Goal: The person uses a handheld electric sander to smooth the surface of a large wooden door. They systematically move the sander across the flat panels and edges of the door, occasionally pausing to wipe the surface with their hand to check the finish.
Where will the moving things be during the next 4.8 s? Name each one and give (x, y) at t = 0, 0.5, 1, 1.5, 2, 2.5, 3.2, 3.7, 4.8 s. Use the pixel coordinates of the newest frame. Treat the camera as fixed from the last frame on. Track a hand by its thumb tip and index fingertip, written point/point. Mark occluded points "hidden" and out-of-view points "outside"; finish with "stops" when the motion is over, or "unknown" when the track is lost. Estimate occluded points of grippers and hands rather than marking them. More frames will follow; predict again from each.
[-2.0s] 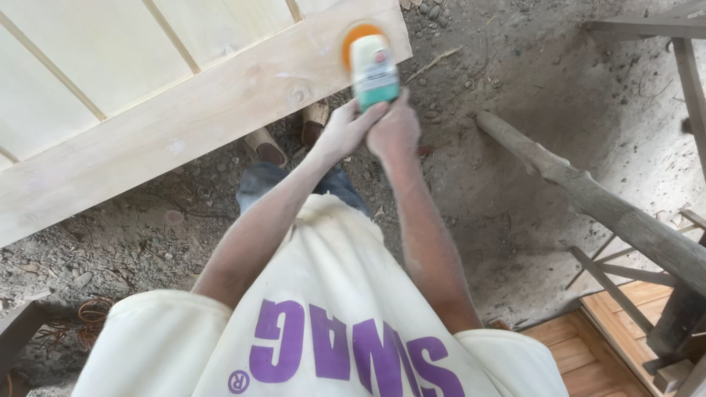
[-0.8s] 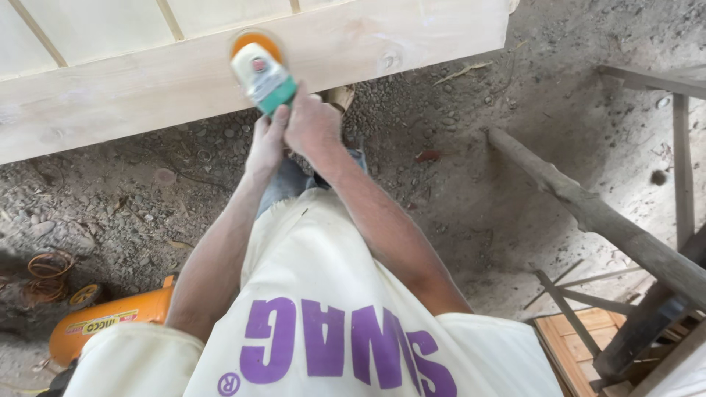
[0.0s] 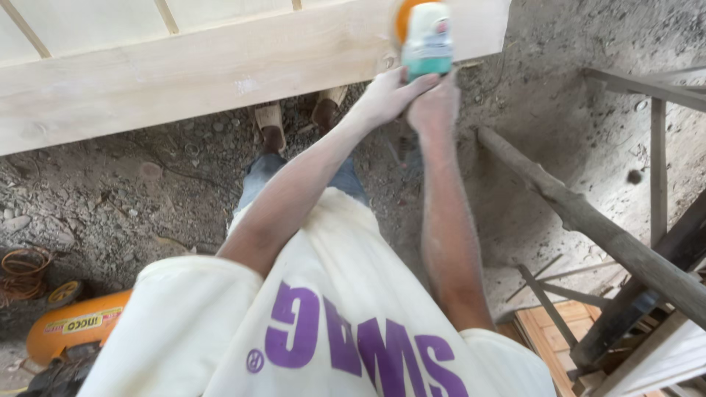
teal and white electric sander with orange pad: (427, 49) (270, 79) (453, 55) (448, 58) (210, 104) (287, 87) (346, 76) (456, 72) (222, 93)
left hand: (431, 78)/(424, 87) (289, 106)/(297, 106) (460, 90)/(449, 88) (455, 91)/(439, 97) (226, 131)/(241, 125) (297, 119)/(302, 109) (353, 109)/(355, 104) (465, 102)/(446, 104) (237, 120)/(253, 121)
right hand: (414, 74)/(438, 67) (290, 108)/(311, 83) (436, 83)/(461, 71) (432, 81)/(451, 73) (232, 130)/(249, 108) (292, 117)/(312, 101) (343, 108)/(366, 94) (440, 94)/(461, 86) (244, 120)/(264, 98)

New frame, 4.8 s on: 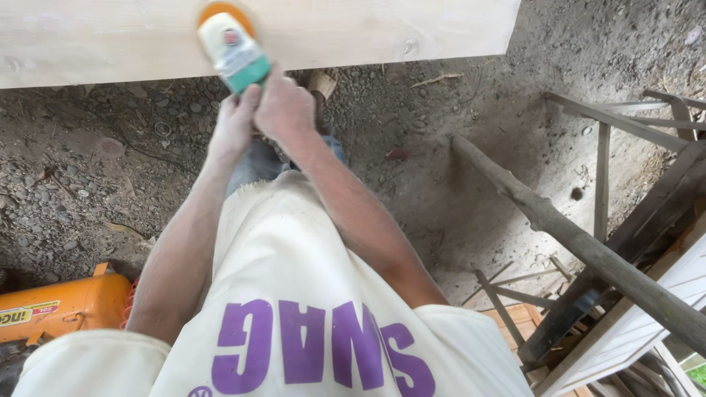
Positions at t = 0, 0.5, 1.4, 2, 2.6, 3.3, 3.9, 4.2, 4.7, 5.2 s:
teal and white electric sander with orange pad: (237, 57) (274, 40) (490, 36) (415, 41) (518, 31) (173, 51) (131, 52) (332, 43) (490, 137) (528, 189)
left hand: (254, 86)/(264, 93) (291, 71)/(296, 75) (497, 64)/(476, 78) (433, 71)/(421, 71) (442, 66)/(451, 30) (75, 59)/(17, 17) outside (201, 58)/outside (329, 70)/outside (322, 35)/outside
right hand: (256, 90)/(278, 70) (292, 71)/(315, 49) (471, 56)/(490, 55) (418, 73)/(436, 61) (486, 59)/(505, 44) (182, 98)/(212, 53) (148, 102)/(175, 64) (307, 80)/(347, 59) (467, 143)/(472, 140) (542, 201)/(515, 184)

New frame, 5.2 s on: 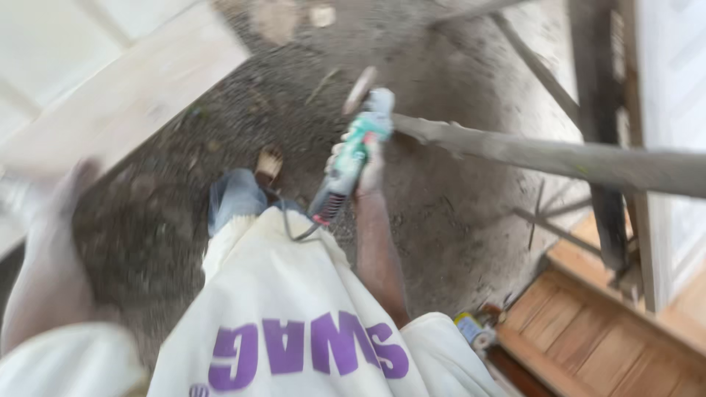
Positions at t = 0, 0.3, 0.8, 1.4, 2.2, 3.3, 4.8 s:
teal and white electric sander with orange pad: (357, 146) (386, 130) (449, 8) outside outside outside outside
left hand: (100, 153)/outside (143, 126)/(72, 133) (198, 48)/(156, 61) outside outside outside outside
right hand: (376, 147)/(345, 149) (385, 132)/(375, 124) (445, 11)/(441, 0) outside outside outside outside

